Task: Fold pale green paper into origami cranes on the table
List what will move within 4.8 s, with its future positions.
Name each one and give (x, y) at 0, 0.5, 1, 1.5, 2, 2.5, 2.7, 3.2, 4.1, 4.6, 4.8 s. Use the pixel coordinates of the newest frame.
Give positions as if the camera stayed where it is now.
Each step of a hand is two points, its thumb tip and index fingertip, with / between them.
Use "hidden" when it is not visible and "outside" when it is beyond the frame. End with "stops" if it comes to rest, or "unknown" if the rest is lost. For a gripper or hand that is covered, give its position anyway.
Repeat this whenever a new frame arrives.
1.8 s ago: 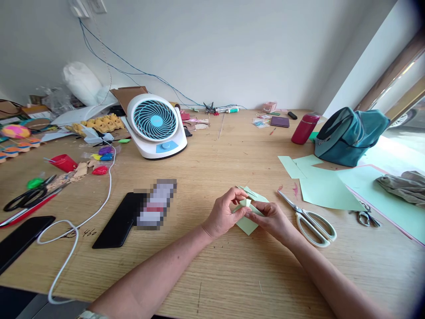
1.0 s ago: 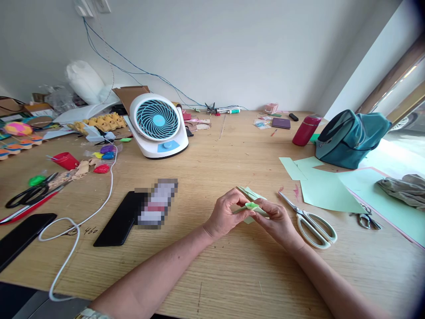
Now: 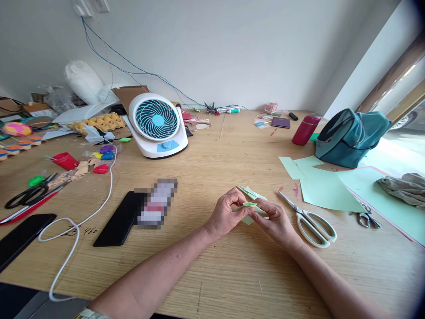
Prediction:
pale green folded origami paper: (249, 209) (249, 210) (249, 211) (249, 212) (249, 212) (249, 213) (249, 213) (248, 213) (248, 216) stops
left hand: (255, 207)/(244, 210) (255, 206)/(245, 211) (256, 207)/(246, 212) (256, 207)/(250, 212) (253, 204)/(246, 211) (253, 203)/(244, 211) (247, 199)/(244, 211) (254, 209)/(248, 212) (255, 205)/(248, 214) (255, 206)/(250, 212) (253, 203)/(251, 212)

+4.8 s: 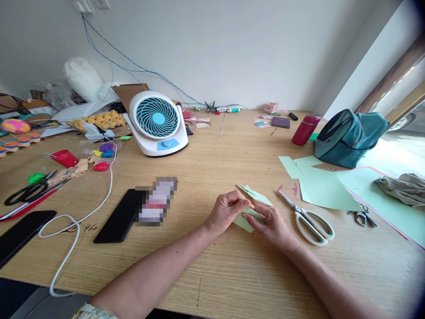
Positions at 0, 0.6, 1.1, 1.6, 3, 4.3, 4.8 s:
pale green folded origami paper: (246, 216) (248, 213) (248, 211) (249, 210) (249, 209) (247, 203) (246, 198)
left hand: (252, 200)/(251, 210) (250, 199)/(242, 205) (244, 192)/(242, 204) (251, 201)/(244, 206) (252, 203)/(243, 207) (247, 199)/(240, 205) (245, 195)/(238, 201)
right hand: (244, 213)/(247, 220) (247, 208)/(249, 214) (247, 207)/(250, 214) (247, 207)/(249, 213) (246, 208)/(247, 214) (243, 210)/(256, 218) (242, 213)/(253, 220)

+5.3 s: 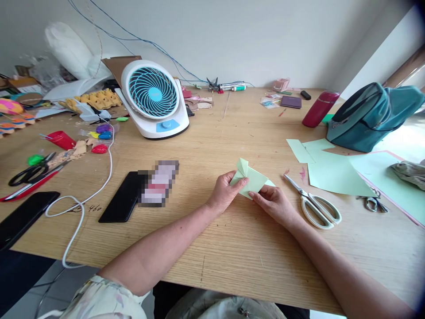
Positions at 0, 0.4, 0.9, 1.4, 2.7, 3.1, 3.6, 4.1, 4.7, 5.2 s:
left hand: (250, 179)/(244, 185) (249, 178)/(244, 184) (250, 178)/(246, 183) (251, 179)/(248, 183) (251, 180)/(253, 180) (254, 183)/(252, 166) (252, 191)/(256, 185) (249, 178)/(249, 179) (248, 176)/(247, 176) (255, 184)/(250, 182)
right hand: (247, 194)/(254, 202) (254, 188)/(257, 200) (269, 178)/(259, 194) (255, 189)/(254, 195) (261, 186)/(251, 186) (260, 187)/(257, 183) (264, 180)/(264, 176) (260, 183)/(259, 180) (254, 192)/(251, 187) (259, 188)/(256, 186)

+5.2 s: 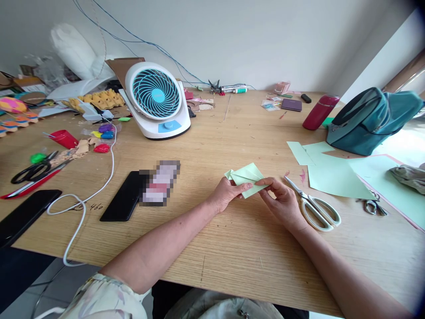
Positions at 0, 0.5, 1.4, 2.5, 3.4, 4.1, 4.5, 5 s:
pale green folded origami paper: (248, 179) (248, 179) (248, 177) (251, 175) (252, 174) stops
left hand: (255, 185)/(250, 183) (256, 185)/(251, 184) (255, 183)/(251, 184) (254, 183)/(250, 187) (252, 182)/(250, 196) (252, 182)/(246, 185) (252, 184)/(249, 186) (251, 185)/(250, 193)
right hand: (259, 189)/(257, 188) (258, 191)/(254, 189) (255, 192)/(253, 188) (258, 188)/(260, 189) (260, 186)/(262, 186) (259, 188)/(260, 188) (260, 187)/(262, 190) (262, 183)/(267, 187)

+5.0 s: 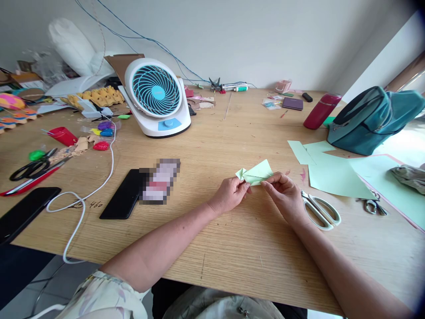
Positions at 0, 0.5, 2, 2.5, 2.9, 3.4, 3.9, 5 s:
left hand: (251, 183)/(250, 192) (252, 186)/(248, 193) (254, 188)/(253, 199) (258, 190)/(253, 197) (258, 187)/(255, 195) (255, 182)/(253, 191) (256, 184)/(254, 193) (260, 188)/(253, 189)
right hand: (262, 182)/(267, 186) (260, 183)/(265, 188) (264, 181)/(271, 177) (259, 185)/(267, 173) (257, 187)/(264, 176) (255, 190)/(255, 186) (258, 188)/(255, 187) (258, 186)/(261, 194)

